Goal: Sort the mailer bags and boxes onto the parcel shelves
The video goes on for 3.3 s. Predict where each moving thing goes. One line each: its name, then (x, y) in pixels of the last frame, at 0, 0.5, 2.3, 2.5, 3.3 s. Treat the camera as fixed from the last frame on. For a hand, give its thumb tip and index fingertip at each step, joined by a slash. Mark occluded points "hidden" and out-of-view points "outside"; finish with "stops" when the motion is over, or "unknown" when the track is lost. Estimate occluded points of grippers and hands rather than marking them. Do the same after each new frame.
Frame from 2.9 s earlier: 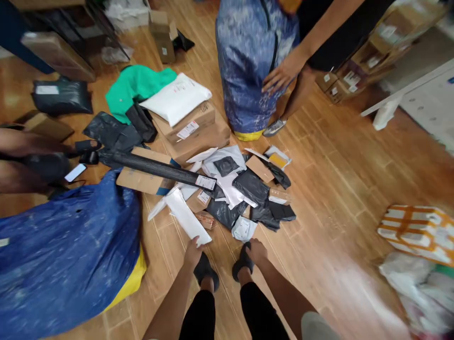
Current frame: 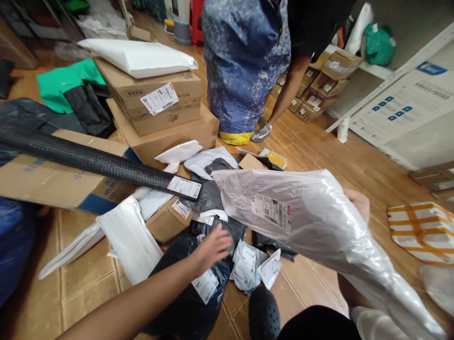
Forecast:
black mailer bag with label: (188, 283) (188, 283) hidden outside (227, 266)
glossy white mailer bag: (305, 222) (244, 209) (216, 274) (220, 270) (220, 270)
left hand: (219, 224)/(228, 233) (203, 201)/(207, 195) unknown

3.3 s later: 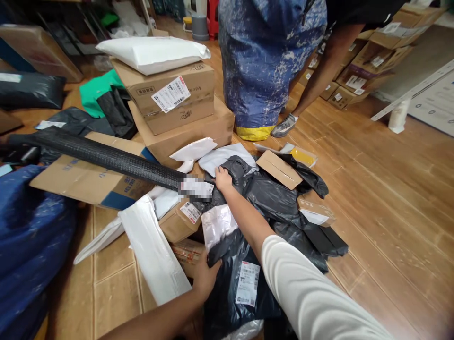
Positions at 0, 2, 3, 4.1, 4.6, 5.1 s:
black mailer bag with label: (238, 283) (151, 298) (166, 314) (182, 283) (164, 297) (174, 299)
glossy white mailer bag: (219, 225) (164, 216) (170, 215) (172, 218) (173, 215) (183, 216)
light grey mailer bag: (221, 159) (211, 275) (218, 278) (217, 294) (207, 291) (216, 295)
large crinkled dark grey mailer bag: (272, 196) (245, 189) hidden (257, 210) (260, 214) (281, 233)
left hand: (220, 257)/(214, 248) (150, 259)/(127, 247) (195, 255)/(184, 240) (193, 266)/(183, 255) (178, 258)/(163, 252) (187, 258)/(178, 252)
right hand: (215, 178)/(215, 170) (232, 214)/(227, 198) unknown

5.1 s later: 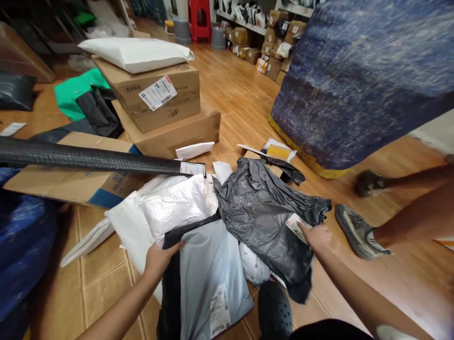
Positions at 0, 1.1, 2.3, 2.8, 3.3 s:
black mailer bag with label: (172, 274) (256, 203) (287, 268) (288, 267) (285, 265)
glossy white mailer bag: (176, 205) (234, 142) (243, 200) (250, 198) (244, 194)
light grey mailer bag: (211, 279) (308, 206) (282, 220) (286, 219) (286, 218)
large crinkled dark grey mailer bag: (268, 217) hidden (258, 170) (251, 172) (250, 170)
right hand: (294, 217)/(298, 217) (341, 192)/(341, 191) (303, 210)/(325, 209) (306, 209)/(315, 209) unknown

